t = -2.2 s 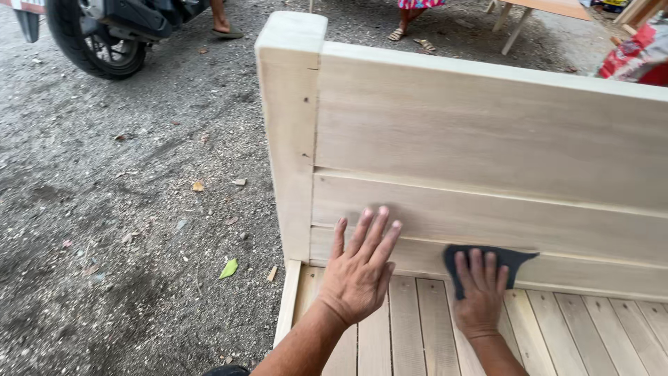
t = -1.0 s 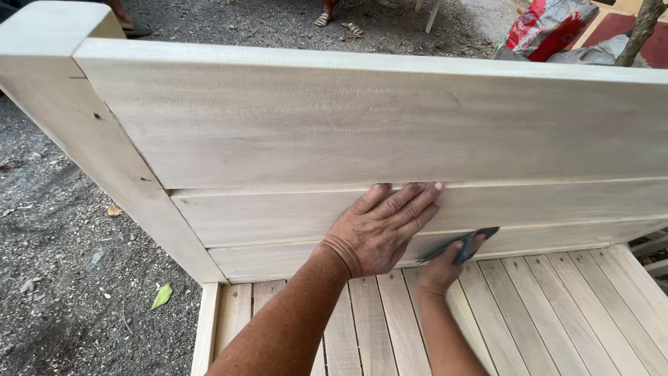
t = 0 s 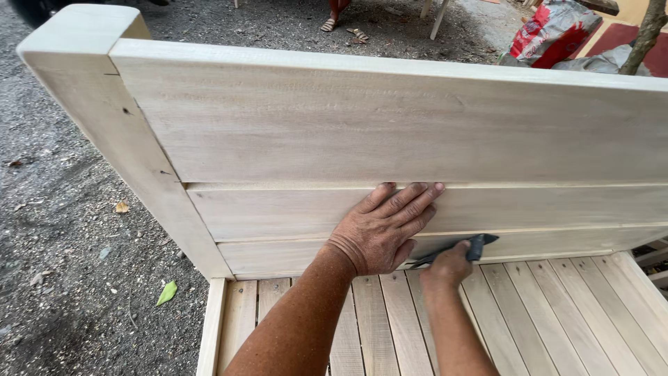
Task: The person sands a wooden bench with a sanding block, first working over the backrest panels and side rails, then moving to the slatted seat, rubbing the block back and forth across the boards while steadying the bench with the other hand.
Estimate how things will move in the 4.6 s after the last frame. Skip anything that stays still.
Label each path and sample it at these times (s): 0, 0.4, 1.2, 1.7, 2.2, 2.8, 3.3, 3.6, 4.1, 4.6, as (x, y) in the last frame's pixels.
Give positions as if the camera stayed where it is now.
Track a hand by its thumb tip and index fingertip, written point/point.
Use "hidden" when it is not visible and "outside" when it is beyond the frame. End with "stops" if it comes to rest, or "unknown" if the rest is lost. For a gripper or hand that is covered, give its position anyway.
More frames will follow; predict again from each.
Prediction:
dark gray folded sandpaper: (468, 249) (474, 245) (451, 250) (436, 252) (493, 248) (541, 234) (580, 219) (529, 215) (601, 208) (630, 202)
left hand: (411, 242)/(430, 207) (411, 243)/(430, 209) (406, 229)/(409, 222) (405, 232)/(406, 225) (404, 232)/(405, 226) (400, 227)/(428, 197) (447, 232)/(481, 204) (452, 236)/(477, 211) (448, 234)/(452, 224) (447, 239)/(445, 231)
right hand: (474, 239)/(463, 232) (480, 236)/(464, 221) (383, 244)/(389, 221) (435, 247)/(423, 232) (494, 239)/(488, 229) (539, 224)/(533, 217) (587, 205)/(573, 193) (540, 207)/(556, 199) (606, 196)/(591, 185) (645, 184)/(621, 175)

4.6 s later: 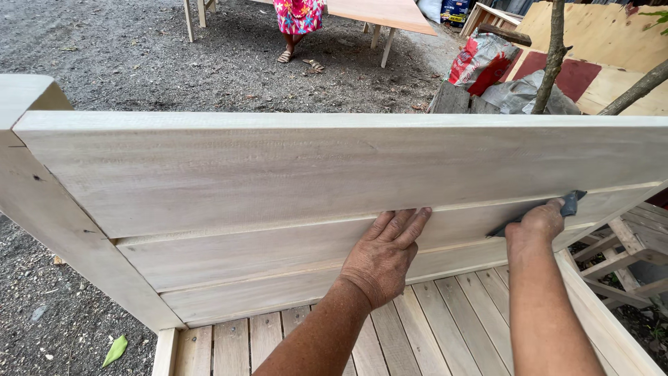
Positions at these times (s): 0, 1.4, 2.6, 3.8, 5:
dark gray folded sandpaper: (553, 209) (522, 181) (467, 164) (544, 176) (511, 218)
left hand: (400, 260)/(399, 251) (406, 260)/(399, 257) (406, 257)/(409, 237) (434, 257)/(422, 237) (413, 238)/(454, 211)
right hand: (561, 192)/(543, 186) (509, 180)/(540, 158) (432, 181)/(451, 149) (528, 168)/(560, 154) (518, 205)/(510, 200)

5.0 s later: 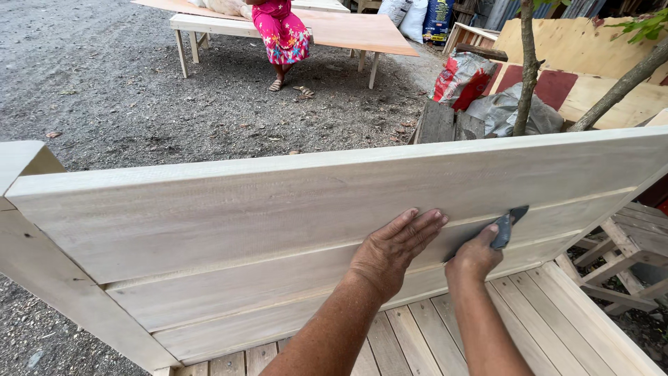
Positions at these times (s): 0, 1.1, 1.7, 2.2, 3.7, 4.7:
dark gray folded sandpaper: (500, 230) (456, 245) (353, 297) (327, 333) (133, 279) (202, 358)
left hand: (405, 256)/(442, 227) (365, 281)/(390, 245) (321, 283)/(340, 249) (325, 280)/(345, 248) (104, 273)/(129, 259) outside/(171, 364)
right hand: (505, 217)/(498, 212) (448, 237)/(466, 231) (324, 302)/(334, 270) (288, 339)/(293, 316) (147, 281)/(169, 245) (275, 341)/(254, 320)

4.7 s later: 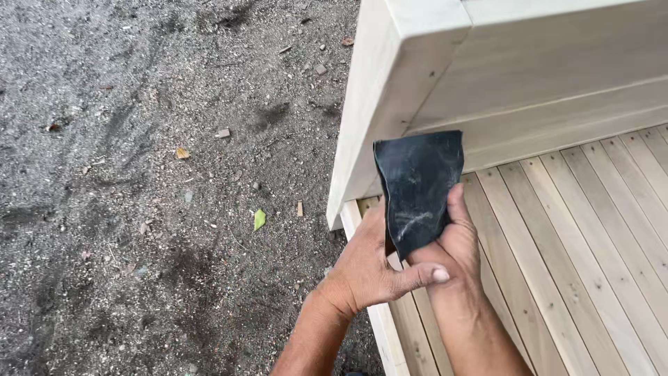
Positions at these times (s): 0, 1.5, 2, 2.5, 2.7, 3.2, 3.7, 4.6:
dark gray folded sandpaper: (417, 190) (356, 242) (366, 234) (359, 249) (347, 221) (345, 233) (342, 233) (358, 240)
left hand: (445, 277)/(417, 192) (384, 252)/(373, 220) (379, 247)/(358, 221) (364, 249)/(356, 233) (354, 226)/(357, 229) (351, 232)/(357, 228) (347, 232)/(351, 232) (393, 247)/(378, 215)
right hand: (459, 181)/(429, 166) (417, 258)/(422, 235) (417, 258)/(425, 233) (402, 252)/(415, 224) (392, 250)/(401, 220) (391, 252)/(402, 223) stops

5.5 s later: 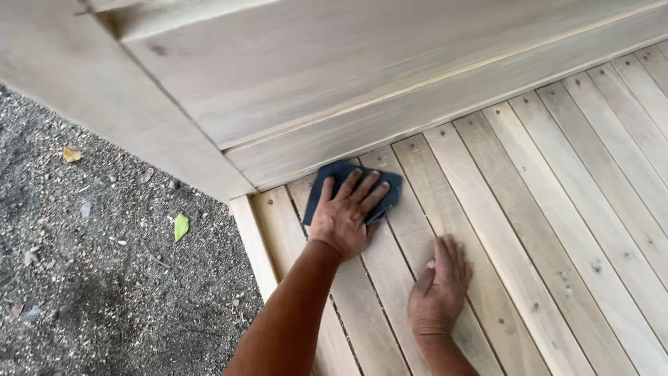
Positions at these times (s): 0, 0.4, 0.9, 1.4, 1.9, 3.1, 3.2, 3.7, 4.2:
dark gray folded sandpaper: (352, 194) (378, 215) (422, 255) (487, 291) (514, 293) (419, 178) (430, 169) (398, 162) (468, 207)
left hand: (378, 229)/(386, 189) (400, 250)/(417, 212) (426, 302)/(459, 278) (483, 321)/(526, 306) (514, 319)/(551, 297) (435, 204)/(450, 159) (446, 196)/(460, 152) (418, 190)/(422, 141) (471, 237)/(508, 211)
right hand: (432, 264)/(439, 239) (425, 263)/(439, 237) (529, 329)/(563, 326) (531, 347)/(562, 347) (515, 348)/(550, 351) (500, 346)/(535, 350) (502, 347)/(537, 351) (509, 354)/(543, 357) (523, 359)/(563, 368)

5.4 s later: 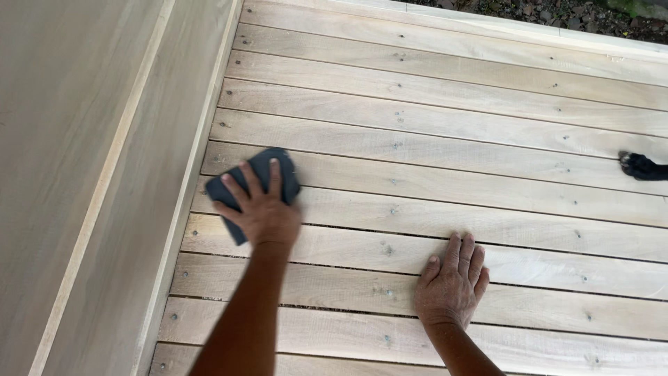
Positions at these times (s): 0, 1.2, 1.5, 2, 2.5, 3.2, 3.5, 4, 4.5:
dark gray folded sandpaper: (253, 193) (240, 196) (388, 242) (328, 209) (264, 196) (300, 215) (332, 238) (372, 258) (374, 272)
left hand: (308, 202)/(286, 160) (287, 198)/(267, 161) (402, 268)/(411, 223) (356, 229)/(351, 184) (309, 208)/(292, 165) (334, 235)/(324, 190) (351, 257)/(363, 219) (376, 284)/(395, 248) (380, 290)/(390, 243)

